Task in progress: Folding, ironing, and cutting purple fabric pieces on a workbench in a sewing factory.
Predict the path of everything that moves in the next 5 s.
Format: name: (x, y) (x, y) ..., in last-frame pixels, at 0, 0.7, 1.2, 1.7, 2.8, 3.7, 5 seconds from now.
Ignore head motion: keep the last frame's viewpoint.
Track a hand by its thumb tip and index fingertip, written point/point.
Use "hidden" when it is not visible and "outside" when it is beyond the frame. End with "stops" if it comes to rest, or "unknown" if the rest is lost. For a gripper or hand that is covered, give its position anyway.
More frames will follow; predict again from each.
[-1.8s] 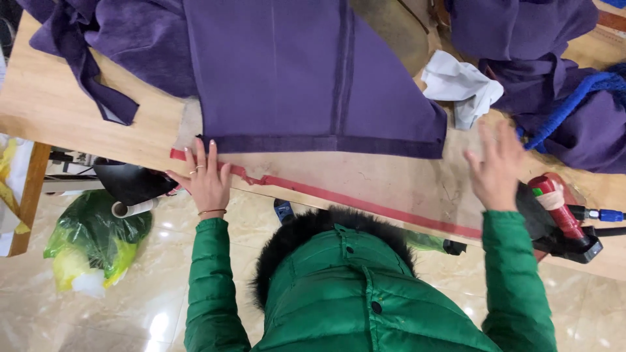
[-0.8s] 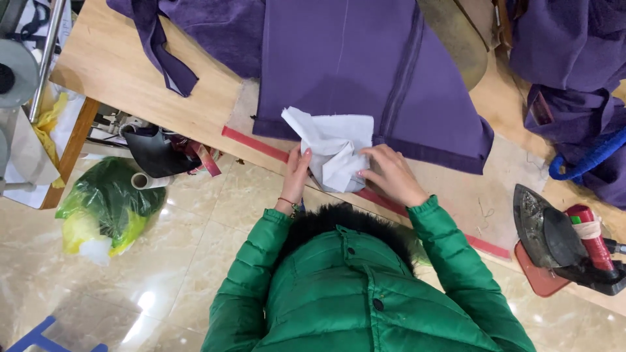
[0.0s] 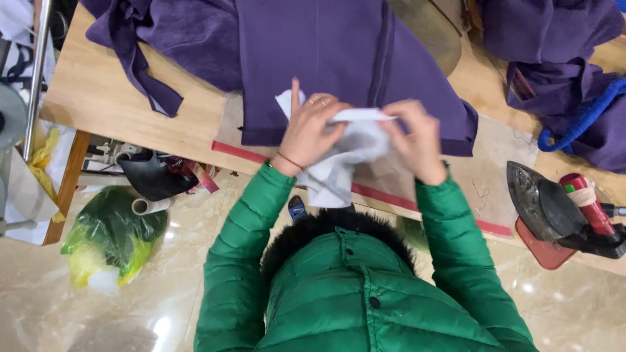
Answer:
white pressing cloth: (340, 152) (388, 168) (357, 135) (330, 125) (328, 126) (342, 121) (342, 121)
steam iron with red handle: (560, 210) (560, 210) (560, 210) (560, 210) (496, 186) (274, 144) (376, 116)
left hand: (345, 125)/(347, 105) (266, 177)/(271, 159) (269, 144)/(262, 165) (263, 147)/(245, 134) (293, 158)/(272, 136) (248, 151)/(229, 136) outside
right hand: (382, 119)/(385, 113) (559, 177)/(566, 166) (401, 34)/(402, 32) (319, 145)/(313, 123) (491, 178)/(511, 159) (277, 145)/(292, 124) (314, 137)/(322, 145)

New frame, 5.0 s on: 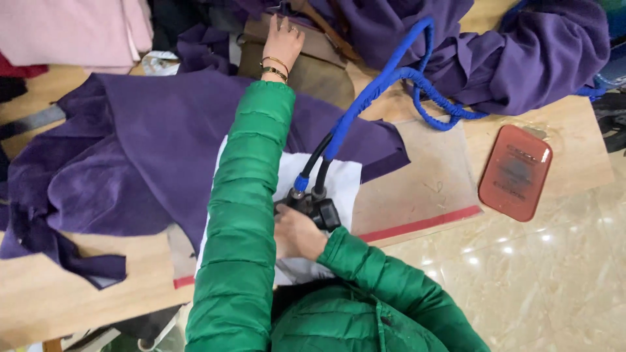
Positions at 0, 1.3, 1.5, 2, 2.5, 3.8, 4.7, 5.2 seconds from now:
steam iron with red handle: (298, 217) (307, 214) (307, 212) (301, 214) (274, 237) (301, 242) (303, 233) (305, 232)
wooden clapper block: (298, 44) (298, 44) (300, 47) (296, 32) (209, 92) (216, 286) (219, 277) (218, 278)
left hand: (296, 40)/(301, 33) (297, 34)/(304, 29) (298, 34)/(303, 32) (296, 26)/(302, 15) (206, 120)/(164, 81) (245, 263)/(211, 249) (245, 255)/(214, 239) (243, 254)/(213, 239)
right hand: (260, 238)/(272, 241) (256, 241)/(250, 227) (255, 242)/(249, 225) (259, 258)/(276, 243) (253, 259)/(269, 232) (288, 230)/(304, 203) (294, 233)/(304, 204) (295, 233)/(301, 203)

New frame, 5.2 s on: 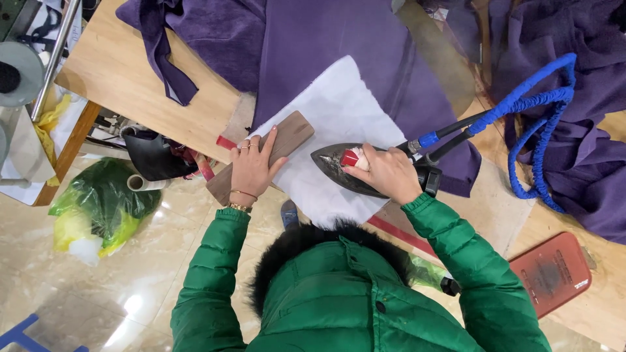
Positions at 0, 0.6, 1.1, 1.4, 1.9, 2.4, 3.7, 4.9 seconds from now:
white pressing cloth: (333, 135) (333, 135) (333, 135) (333, 135) (333, 135) (333, 135) (539, 108) (553, 107)
steam iron with red handle: (366, 169) (368, 176) (479, 235) (544, 257) (572, 263) (562, 266) stops
wooden clapper block: (261, 157) (262, 159) (298, 161) (367, 165) (371, 166) (314, 156) (169, 122) (169, 122)
purple velvet garment: (311, 49) (311, 49) (311, 49) (311, 49) (311, 49) (311, 49) (311, 49) (330, 73)
left hand: (287, 158)/(276, 128) (288, 159)/(276, 128) (317, 170)/(320, 137) (367, 184)/(391, 162) (368, 186)/(391, 163) (316, 166)/(335, 140) (267, 152)/(279, 142) (234, 56)/(212, 73)
right hand: (346, 171)/(365, 154) (349, 183)/(368, 163) (450, 235)/(465, 213) (525, 248)/(542, 239) (552, 250)/(574, 246) (511, 216)/(538, 193) (557, 152)/(601, 128) (504, 135)/(499, 139)

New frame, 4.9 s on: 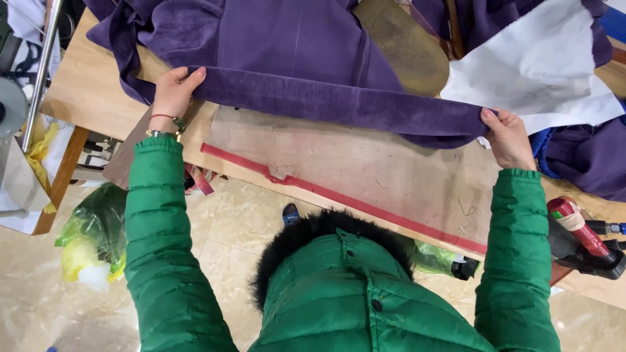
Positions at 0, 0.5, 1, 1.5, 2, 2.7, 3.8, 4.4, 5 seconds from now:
purple velvet garment: (303, 73) (306, 65) (337, 93) (327, 132) (323, 128) (331, 108) (352, 129) (357, 111) (338, 96)
left hand: (205, 69)/(185, 87) (328, 122)/(327, 122) (293, 92)/(309, 61) (350, 149)/(354, 139) (320, 155)/(309, 125) (371, 137)/(368, 134) (247, 51)/(240, 50) outside outside
right hand: (482, 110)/(478, 114) (392, 136)/(413, 101) (508, 170)/(509, 155) (469, 134)/(513, 113) (361, 167)/(359, 158) (350, 176)/(382, 131) (514, 166)/(509, 160) (555, 140)/(551, 141) (538, 129)/(536, 131)

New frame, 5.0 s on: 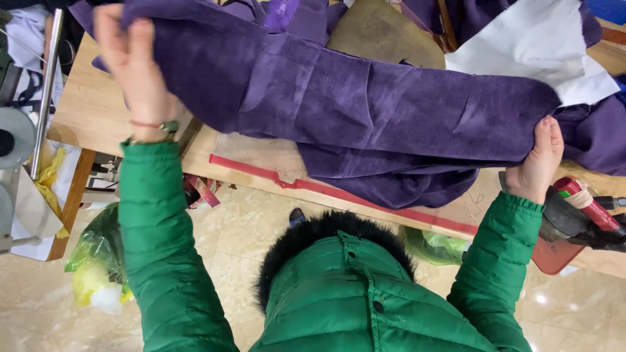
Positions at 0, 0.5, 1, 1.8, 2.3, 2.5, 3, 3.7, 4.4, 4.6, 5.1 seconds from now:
purple velvet garment: (342, 103) (322, 110) (322, 122) (292, 114) (216, 137) (248, 133) (300, 154) (298, 153) (308, 156) (302, 153) (298, 147)
left hand: (140, 20)/(122, 9) (180, 10)/(168, 6) (304, 86)/(308, 66) (243, 51)/(244, 49) unknown
right hand: (540, 119)/(538, 121) (487, 122)/(488, 123) (463, 142)/(468, 132) (388, 169)/(394, 156) (281, 205)/(286, 183) (305, 184)/(304, 167) (415, 207)/(398, 196) (422, 188)/(423, 186) (418, 176)/(425, 166) (377, 149)/(377, 136) (351, 101)/(353, 103)

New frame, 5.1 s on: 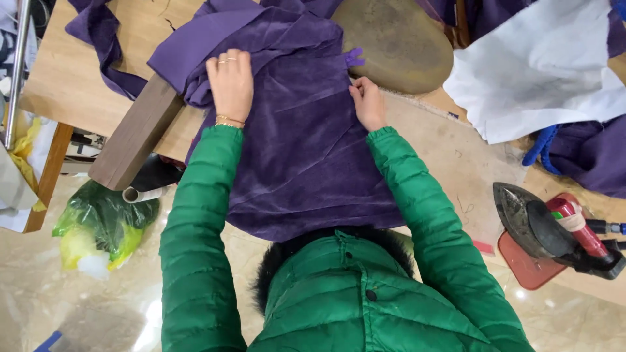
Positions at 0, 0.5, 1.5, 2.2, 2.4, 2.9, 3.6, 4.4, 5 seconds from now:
olive-brown pressing pad: (393, 47) (402, 27) stops
left hand: (243, 63)/(247, 62) (253, 64)/(258, 66) (321, 73)/(302, 54) (325, 58)/(318, 54) (335, 75)/(339, 55) (360, 110)/(365, 87) (372, 198)/(377, 161) (372, 151)/(368, 123) (402, 156)/(403, 121)
right hand: (350, 87)/(352, 89) (378, 73)/(372, 60) (349, 158)/(361, 125) (323, 160)/(318, 155) (341, 155)/(338, 142) (408, 178)/(413, 183) (418, 207)/(438, 184) (426, 188)/(435, 176) (557, 231)/(611, 221)

